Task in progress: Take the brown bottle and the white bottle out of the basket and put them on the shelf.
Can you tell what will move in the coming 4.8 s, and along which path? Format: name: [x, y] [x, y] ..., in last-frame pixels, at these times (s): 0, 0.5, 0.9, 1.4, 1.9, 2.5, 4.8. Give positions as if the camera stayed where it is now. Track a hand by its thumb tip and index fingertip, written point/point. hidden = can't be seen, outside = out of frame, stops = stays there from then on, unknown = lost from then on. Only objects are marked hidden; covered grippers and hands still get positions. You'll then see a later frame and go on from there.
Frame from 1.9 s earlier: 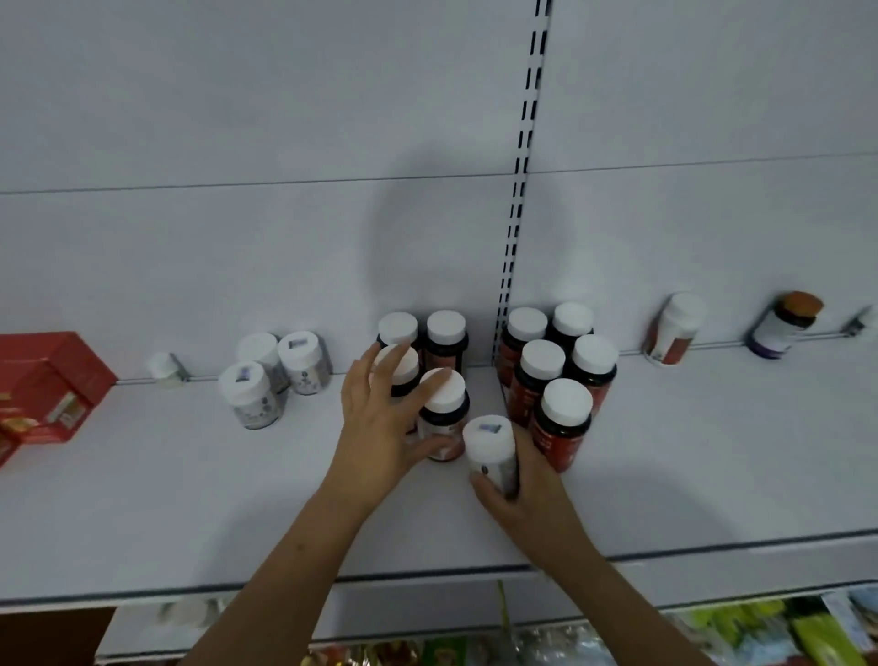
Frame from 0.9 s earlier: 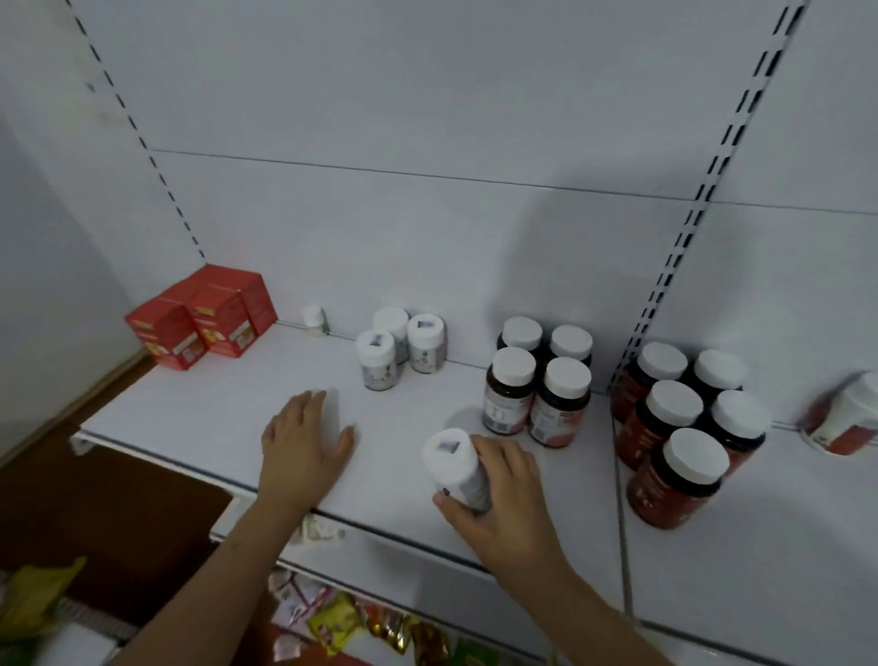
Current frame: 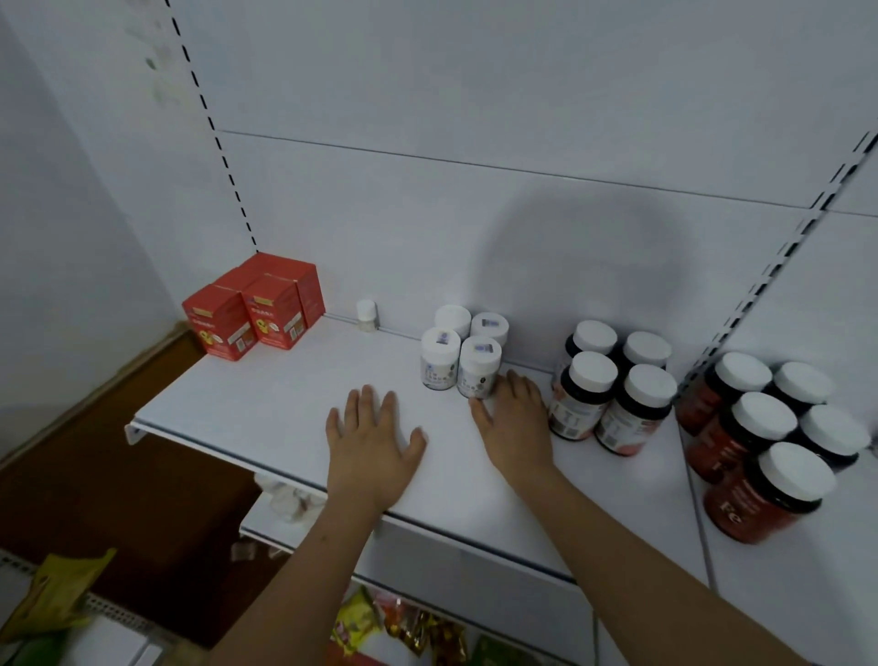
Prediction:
left hand: [418, 426]/[388, 391] [431, 452]/[428, 429] outside outside unknown
right hand: [476, 398]/[498, 381] [603, 515]/[613, 470] outside unknown

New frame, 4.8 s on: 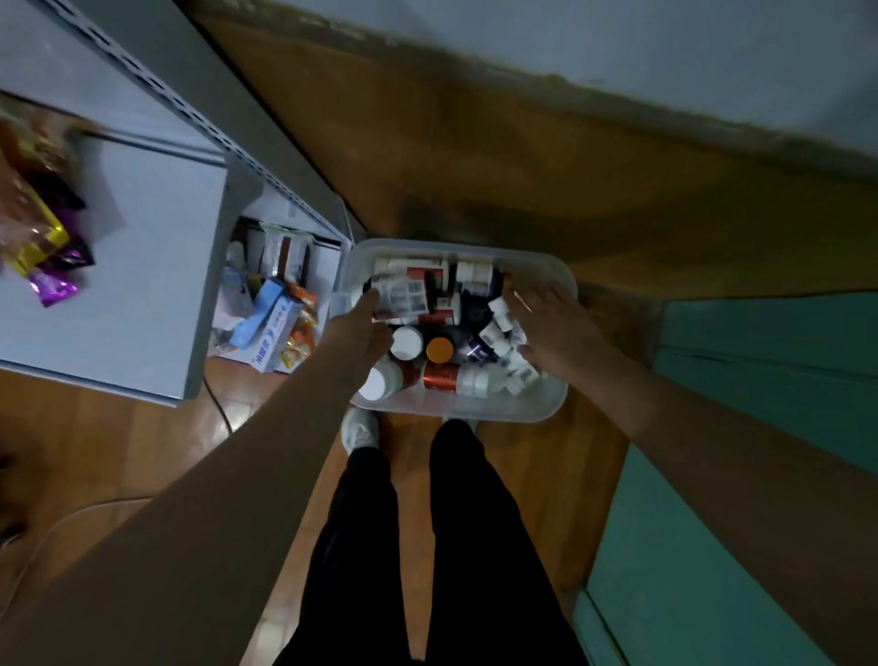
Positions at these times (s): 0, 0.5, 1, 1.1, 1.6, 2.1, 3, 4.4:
brown bottle with white cap and pink-white label: [398, 297] [399, 299] [235, 328] [31, 378] hidden hidden hidden hidden
small white bottle with sticker on cap: hidden [517, 335] [538, 272] hidden hidden hidden hidden hidden
left hand: [384, 295]/[393, 312] [392, 276]/[393, 302] [178, 297]/[275, 267] outside/[150, 246] unknown
right hand: [524, 351]/[513, 290] [517, 358]/[517, 304] [545, 263]/[553, 183] unknown

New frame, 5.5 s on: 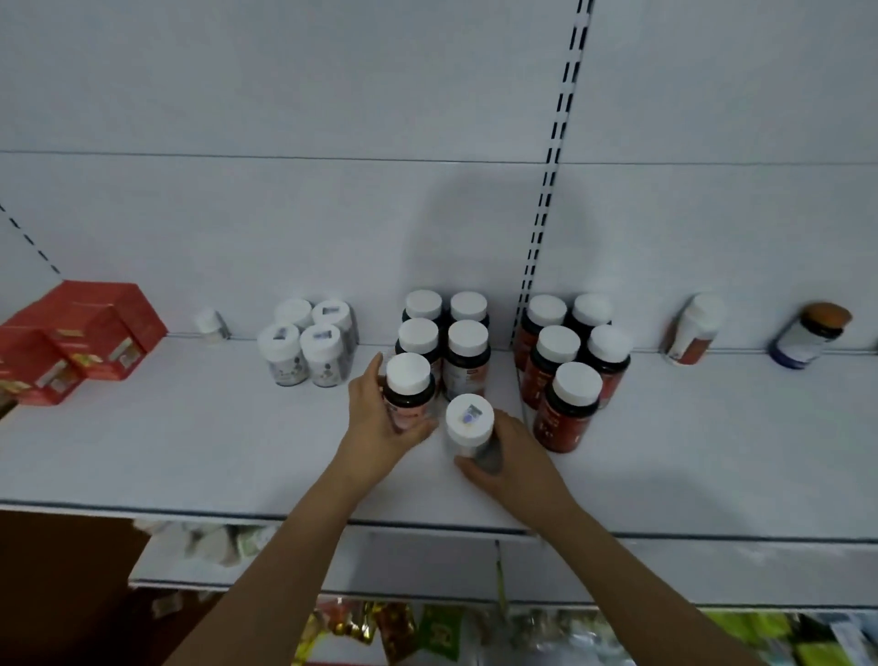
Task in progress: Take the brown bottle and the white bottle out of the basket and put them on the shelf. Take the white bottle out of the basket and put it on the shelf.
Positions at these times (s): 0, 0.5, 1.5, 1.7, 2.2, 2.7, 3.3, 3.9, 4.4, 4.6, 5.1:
small white bottle with sticker on cap: [469, 426] [332, 449] [270, 382] [270, 382] [270, 382] hidden hidden hidden hidden hidden hidden
left hand: [439, 422]/[388, 359] [227, 441]/[212, 414] [214, 442]/[198, 416] [209, 451]/[197, 430] [580, 559]/[585, 531] outside outside outside outside outside outside
right hand: [456, 460]/[471, 410] [320, 493]/[338, 436] [278, 431]/[307, 397] [296, 468]/[316, 422] [690, 510]/[682, 475] outside outside outside outside outside outside

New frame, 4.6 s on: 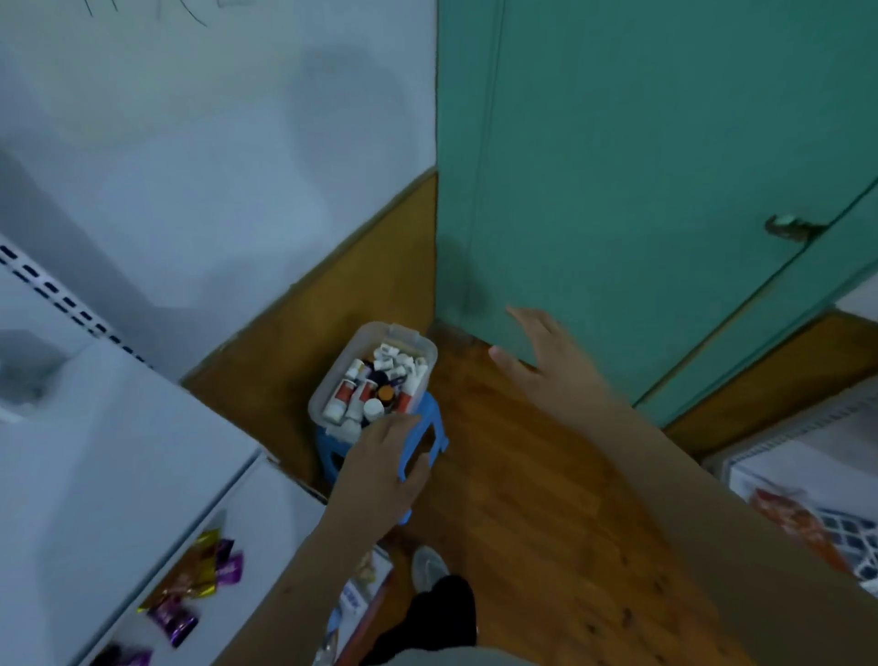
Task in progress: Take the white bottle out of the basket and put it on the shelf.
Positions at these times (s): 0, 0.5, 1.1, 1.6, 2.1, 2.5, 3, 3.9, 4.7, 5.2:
white bottle with red label: hidden hidden [377, 384] [385, 407] [385, 401] [367, 348] [361, 327] hidden hidden hidden
white bottle with red label: [407, 397] [407, 397] [407, 397] [405, 396] [407, 379] [341, 311] [283, 250] hidden hidden hidden
left hand: [427, 451]/[418, 416] [370, 367]/[359, 351] [371, 388]/[354, 402] [397, 411]/[385, 418] [390, 412]/[381, 406] [373, 353]/[350, 357] [325, 335]/[310, 345] unknown
right hand: [492, 345]/[508, 305] [399, 253]/[401, 230] [375, 309]/[363, 304] [414, 388]/[403, 383] [410, 375]/[406, 368] [331, 300]/[334, 306] [248, 182]/[225, 248] unknown

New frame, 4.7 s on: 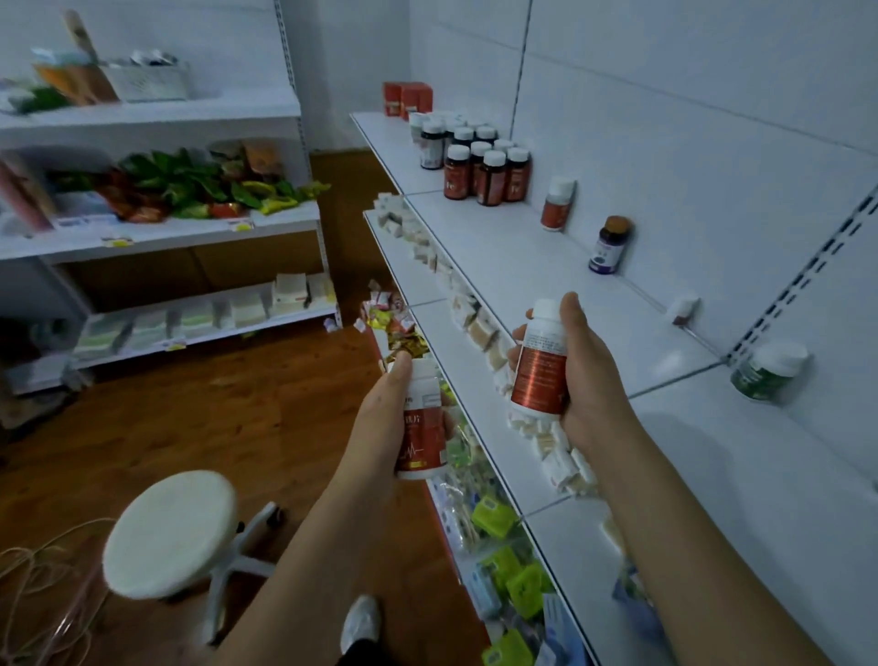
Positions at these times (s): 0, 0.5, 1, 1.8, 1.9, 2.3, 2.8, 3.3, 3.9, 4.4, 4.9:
white bottle with red label: [418, 417] [406, 255] [477, 206] [528, 194] [534, 205] stops
white bottle with red label: [543, 360] [495, 238] [546, 215] [569, 217] stops
left hand: [413, 354]/[440, 385] [412, 220]/[426, 249] [487, 206]/[486, 200] [529, 218]/[542, 200] [527, 225]/[542, 212] [531, 229]/[544, 218] [491, 229]/[508, 226] [477, 392]/[531, 397] outside unknown
right hand: [562, 298]/[525, 317] [505, 210]/[504, 219] [550, 216]/[565, 206] [549, 236]/[573, 236] [549, 233]/[572, 243] [556, 230]/[574, 247] [533, 242]/[564, 248] [547, 387]/[628, 432] unknown

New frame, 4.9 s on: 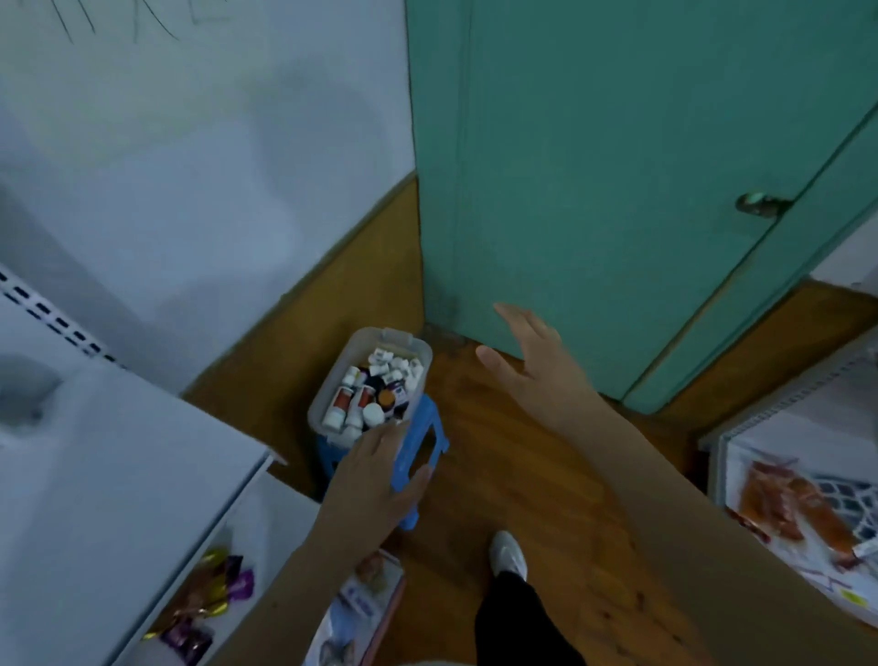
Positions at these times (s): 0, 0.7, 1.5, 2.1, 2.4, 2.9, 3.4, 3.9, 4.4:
white bottle with red label: [373, 415] [373, 415] [373, 415] [374, 417] [338, 383] [269, 325] [317, 619] outside hidden
white bottle with red label: [362, 402] [362, 402] [355, 401] [360, 397] [331, 350] [248, 253] [153, 398] hidden hidden
left hand: [432, 463]/[408, 417] [385, 377]/[360, 376] [380, 406]/[363, 415] [381, 415]/[362, 413] [344, 373]/[319, 379] [251, 308]/[227, 331] outside unknown
right hand: [479, 344]/[497, 302] [385, 266]/[379, 249] [359, 388]/[345, 389] [372, 397]/[357, 392] [344, 357]/[321, 351] [256, 271]/[212, 252] [205, 436]/[37, 447] unknown

